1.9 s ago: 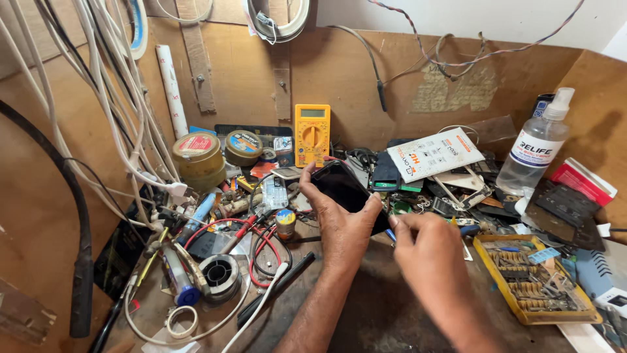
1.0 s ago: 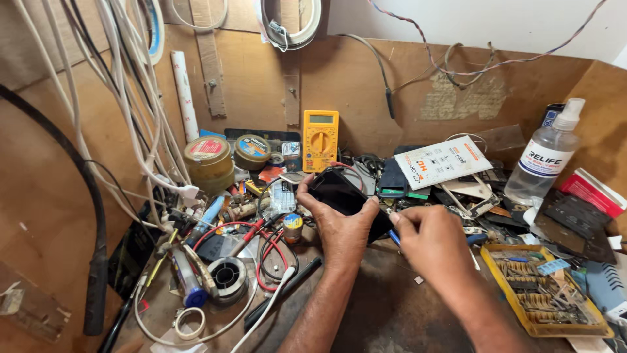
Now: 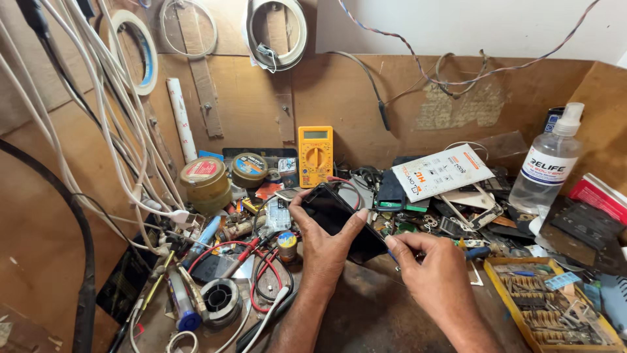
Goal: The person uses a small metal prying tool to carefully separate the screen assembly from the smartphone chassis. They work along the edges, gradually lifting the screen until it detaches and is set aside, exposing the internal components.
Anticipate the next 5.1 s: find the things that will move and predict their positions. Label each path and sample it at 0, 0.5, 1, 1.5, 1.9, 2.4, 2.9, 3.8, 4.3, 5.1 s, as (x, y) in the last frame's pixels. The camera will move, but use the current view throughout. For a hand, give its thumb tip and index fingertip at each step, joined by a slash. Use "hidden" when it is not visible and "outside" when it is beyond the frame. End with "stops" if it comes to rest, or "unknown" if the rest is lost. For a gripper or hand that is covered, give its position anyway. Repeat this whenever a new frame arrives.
black smartphone: (344, 222) (348, 215) (386, 229) (392, 230) (388, 229) (385, 228) (387, 228) (413, 238) (410, 235) (371, 219)
small metal prying tool: (383, 236) (387, 241) (460, 236) (446, 236) (434, 245) (427, 244) (440, 230) (444, 218) (467, 218) (431, 280)
left hand: (364, 213)/(312, 189) (374, 216)/(328, 181) (399, 252)/(373, 183) (403, 259)/(381, 184) (410, 248)/(369, 189) (405, 247)/(369, 184) (409, 249)/(370, 182) (421, 274)/(385, 184) (409, 269)/(371, 204) (362, 208)/(351, 189)
right hand: (388, 242)/(394, 241) (396, 250)/(403, 246) (431, 227)/(427, 216) (422, 230)/(416, 204) (420, 234)/(409, 195) (418, 236)/(407, 189) (417, 228)/(406, 202) (428, 217)/(415, 198) (448, 217)/(433, 208) (411, 252)/(406, 232)

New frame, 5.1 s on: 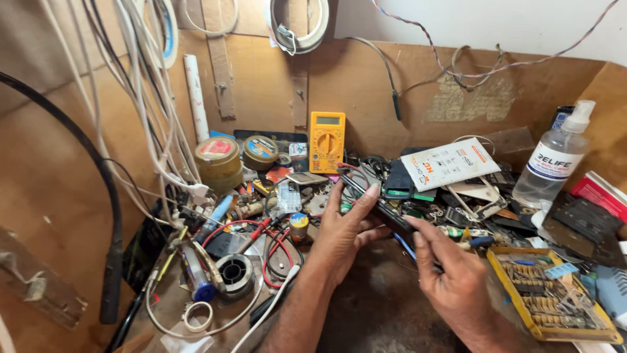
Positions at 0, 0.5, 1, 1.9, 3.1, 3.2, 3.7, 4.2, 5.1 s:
black smartphone: (378, 204) (380, 224) (381, 225) (377, 222) (374, 220) (371, 221) (358, 206) (354, 206) (360, 205)
small metal prying tool: (435, 264) (425, 276) (418, 279) (423, 273) (415, 271) (409, 272) (440, 252) (418, 244) (397, 220)
left hand: (370, 193)/(358, 176) (375, 206)/(347, 190) (381, 211)/(349, 191) (390, 226)/(347, 188) (394, 235)/(347, 188) (392, 234)/(337, 190) (369, 209)/(332, 182) (354, 202)/(340, 184) (372, 205)/(326, 185)
right hand: (416, 237)/(413, 217) (406, 252)/(402, 225) (405, 257)/(408, 221) (409, 257)/(415, 218) (402, 252)/(410, 220) (401, 255)/(404, 226) (422, 239)/(427, 216) (398, 231)/(398, 213) (400, 233)/(398, 213)

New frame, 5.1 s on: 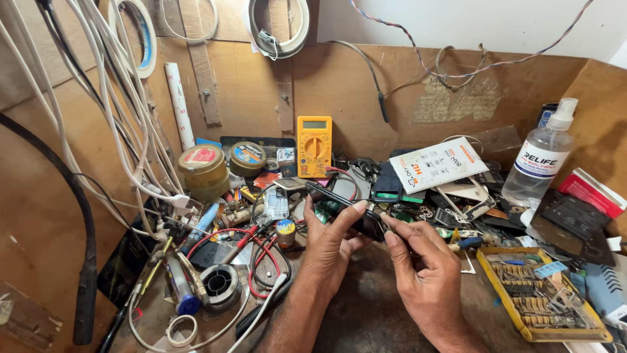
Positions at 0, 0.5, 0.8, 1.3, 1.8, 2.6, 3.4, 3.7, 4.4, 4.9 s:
black smartphone: (348, 209) (345, 213) (345, 212) (347, 214) (345, 216) (343, 215) (334, 210) (338, 211) (355, 218) (354, 218)
small metal prying tool: (384, 223) (388, 225) (391, 223) (392, 223) (392, 224) (399, 258) (415, 262) (412, 256) (404, 261) (405, 265)
left hand: (359, 208)/(315, 189) (364, 208)/(308, 192) (370, 208)/(308, 193) (372, 209)/(308, 193) (371, 210)/(303, 195) (369, 218)/(311, 187) (344, 210)/(308, 183) (344, 211)/(320, 177) (361, 222)/(334, 180) (365, 224)/(332, 180)
right hand: (387, 236)/(385, 216) (388, 237)/(391, 217) (391, 234)/(392, 217) (394, 231)/(392, 217) (390, 233)/(384, 221) (398, 243)/(384, 238) (396, 244)/(399, 233) (393, 242)/(392, 232) (385, 252)/(382, 236) (384, 253)/(383, 236)

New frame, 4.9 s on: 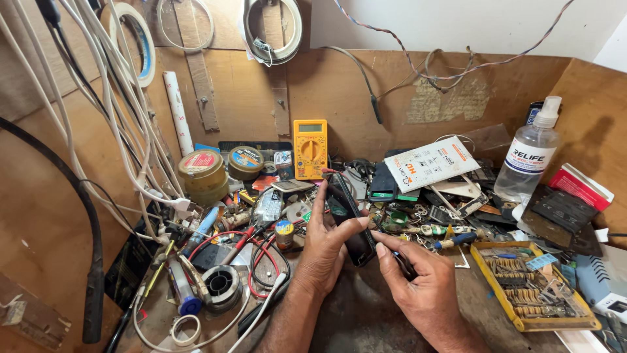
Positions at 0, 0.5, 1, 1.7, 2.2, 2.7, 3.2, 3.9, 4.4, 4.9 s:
small metal prying tool: (401, 262) (401, 259) (405, 263) (404, 265) (409, 261) (405, 257) (398, 257) (401, 264) (400, 271) (423, 255)
left hand: (361, 223)/(328, 181) (363, 225)/(332, 184) (366, 227)/(327, 184) (371, 232)/(331, 183) (351, 219)/(327, 195) (343, 210)/(344, 198) (345, 211)/(344, 197) (354, 216)/(328, 188) (355, 221)/(331, 189) (381, 230)/(330, 173)
right hand: (380, 251)/(379, 234) (383, 249)/(388, 217) (380, 253)/(383, 222) (381, 257)/(383, 222) (385, 243)/(382, 218) (382, 246)/(382, 230) (376, 248)/(378, 229) (377, 248)/(379, 236) (373, 255)/(375, 244) (397, 231)/(392, 225)

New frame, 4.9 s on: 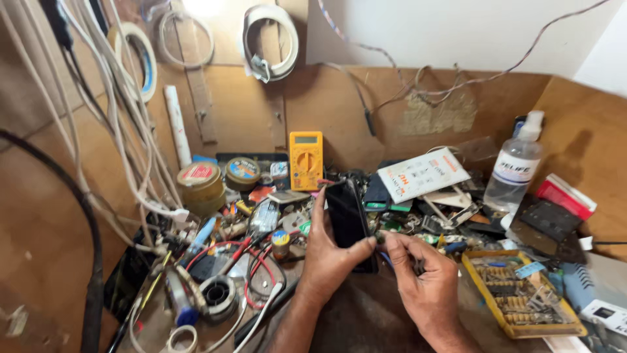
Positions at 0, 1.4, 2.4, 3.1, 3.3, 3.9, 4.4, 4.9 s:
black smartphone: (351, 225) (371, 242) (396, 243) (394, 245) (394, 251) (369, 250) (363, 258) (361, 260)
small metal prying tool: (415, 264) (416, 240) (440, 218) (437, 244) (437, 251) (435, 272) (430, 291) (427, 288)
left hand: (375, 239)/(325, 184) (390, 253)/(360, 198) (396, 273)/(377, 190) (397, 284)/(369, 224) (388, 275)/(368, 224) (324, 208)/(338, 221) (320, 212)/(335, 220) (319, 214)/(333, 220)
right hand: (391, 240)/(386, 234) (399, 224)/(397, 207) (410, 219)/(396, 210) (423, 225)/(410, 213) (434, 231)/(421, 217) (409, 253)/(403, 230) (406, 268)/(403, 247) (404, 267)/(398, 249)

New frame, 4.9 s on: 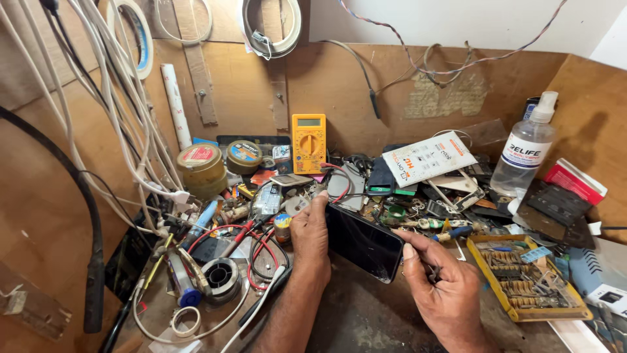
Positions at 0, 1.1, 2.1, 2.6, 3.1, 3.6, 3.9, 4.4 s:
black smartphone: (363, 242) (367, 241) (364, 232) (344, 213) (347, 214) (350, 216) stops
small metal prying tool: (430, 271) (431, 276) (419, 275) (404, 260) (390, 246) stops
left hand: (321, 196)/(335, 203) (325, 192)/(331, 204) (382, 225)/(346, 197) (347, 198)/(328, 184) (343, 193)/(325, 190) (343, 192)/(329, 192) (344, 193)/(326, 190) (350, 196)/(323, 193)
right hand: (407, 249)/(402, 231) (406, 251)/(405, 237) (398, 254)/(401, 235) (412, 233)/(395, 217) (393, 231)/(385, 210) (390, 234)/(390, 213) (391, 233)/(390, 213) (398, 228)/(402, 212)

